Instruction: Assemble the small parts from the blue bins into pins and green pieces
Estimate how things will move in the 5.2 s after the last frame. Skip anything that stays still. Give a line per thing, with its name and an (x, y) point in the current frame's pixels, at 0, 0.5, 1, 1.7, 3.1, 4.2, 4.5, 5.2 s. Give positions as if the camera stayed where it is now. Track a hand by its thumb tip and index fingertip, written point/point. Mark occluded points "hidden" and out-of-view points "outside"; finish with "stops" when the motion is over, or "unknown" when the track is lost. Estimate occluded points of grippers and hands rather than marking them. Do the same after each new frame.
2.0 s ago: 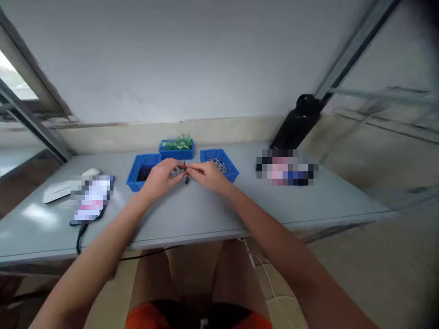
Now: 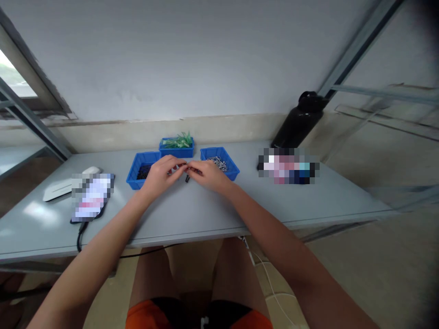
left hand: (186, 167)/(186, 165) (187, 169)/(187, 168) (187, 169)/(188, 166) (187, 168)/(187, 166) (184, 164)/(185, 162) (186, 172)/(187, 172) (183, 166)/(184, 165) (153, 157)/(154, 153)
right hand: (187, 171)/(188, 176) (186, 173)/(189, 178) (187, 172)/(188, 176) (185, 172)/(187, 176) (192, 163)/(190, 162) (190, 167)/(189, 167) (191, 163)/(190, 164) (192, 182)/(186, 184)

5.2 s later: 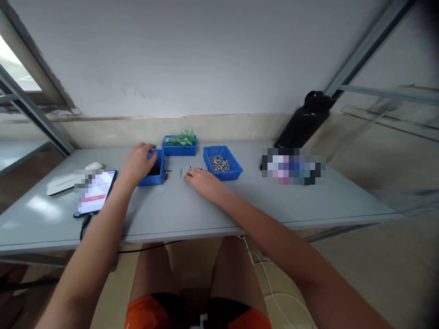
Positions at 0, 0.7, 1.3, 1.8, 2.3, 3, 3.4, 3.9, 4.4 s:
left hand: (155, 154)/(156, 150) (176, 160)/(180, 158) (185, 168)/(185, 169) (185, 166)/(185, 166) (186, 166)/(186, 167) (184, 165)/(184, 164) (186, 169)/(187, 169) stops
right hand: (194, 180)/(188, 182) (190, 175)/(187, 176) (190, 168)/(188, 170) (191, 166)/(189, 167) (192, 168)/(189, 169) (190, 165)/(191, 169) (189, 166)/(189, 170) stops

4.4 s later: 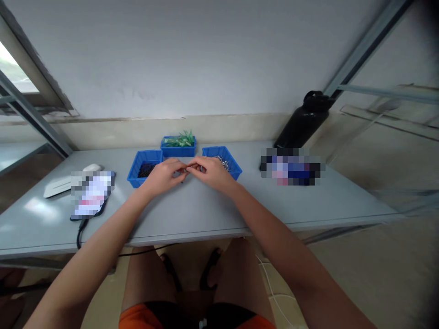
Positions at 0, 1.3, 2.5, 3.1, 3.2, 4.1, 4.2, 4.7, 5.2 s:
small black pin piece: (182, 180) (182, 180) hidden (185, 166) (184, 168) (187, 162) (186, 165) stops
left hand: (185, 173)/(187, 173) (185, 170)/(187, 169) (154, 153)/(153, 152) (176, 168)/(181, 166) (179, 169)/(182, 166) (184, 166)/(184, 165) (184, 169)/(185, 168) (187, 171)/(186, 170) (186, 172)/(186, 173)
right hand: (188, 170)/(186, 169) (190, 165)/(189, 167) (181, 182)/(182, 181) (188, 168)/(187, 171) (187, 169)/(187, 171) (188, 165)/(188, 168) (187, 166)/(188, 169) (188, 168)/(189, 172) (189, 169)/(187, 168)

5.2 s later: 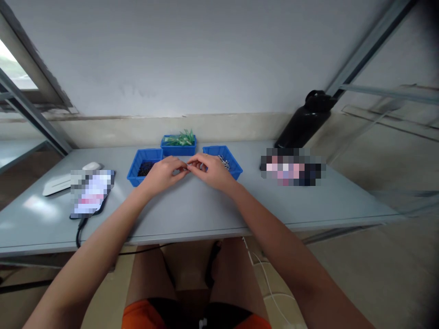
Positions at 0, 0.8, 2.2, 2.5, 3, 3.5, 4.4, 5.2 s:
left hand: (186, 171)/(186, 172) (185, 165)/(185, 165) (186, 167)/(187, 166) (189, 170)/(189, 170) (191, 170)/(191, 169) (156, 150)/(153, 152) (168, 176)/(166, 177) (165, 174)/(167, 178)

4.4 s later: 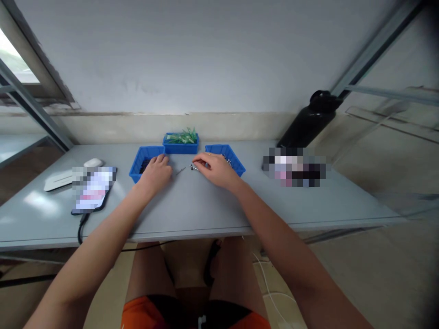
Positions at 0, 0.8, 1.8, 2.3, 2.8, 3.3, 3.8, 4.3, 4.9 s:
small black pin piece: hidden hidden (174, 173) (190, 163) (189, 165) (186, 161) (191, 164) (184, 176) (185, 196)
left hand: (169, 173)/(168, 174) (167, 172)/(169, 175) (168, 175)/(169, 174) (189, 171)/(191, 170) (187, 165)/(186, 166) (184, 162)/(184, 163) (189, 165)/(191, 165) (184, 175)/(184, 174) (186, 192)/(186, 189)
right hand: (196, 163)/(193, 165) (195, 164)/(192, 167) (195, 164)/(192, 166) (193, 168)/(189, 169) (195, 166)/(192, 169) (198, 161)/(195, 164) (192, 165)/(189, 168) (188, 173)/(185, 165) (186, 194)/(181, 195)

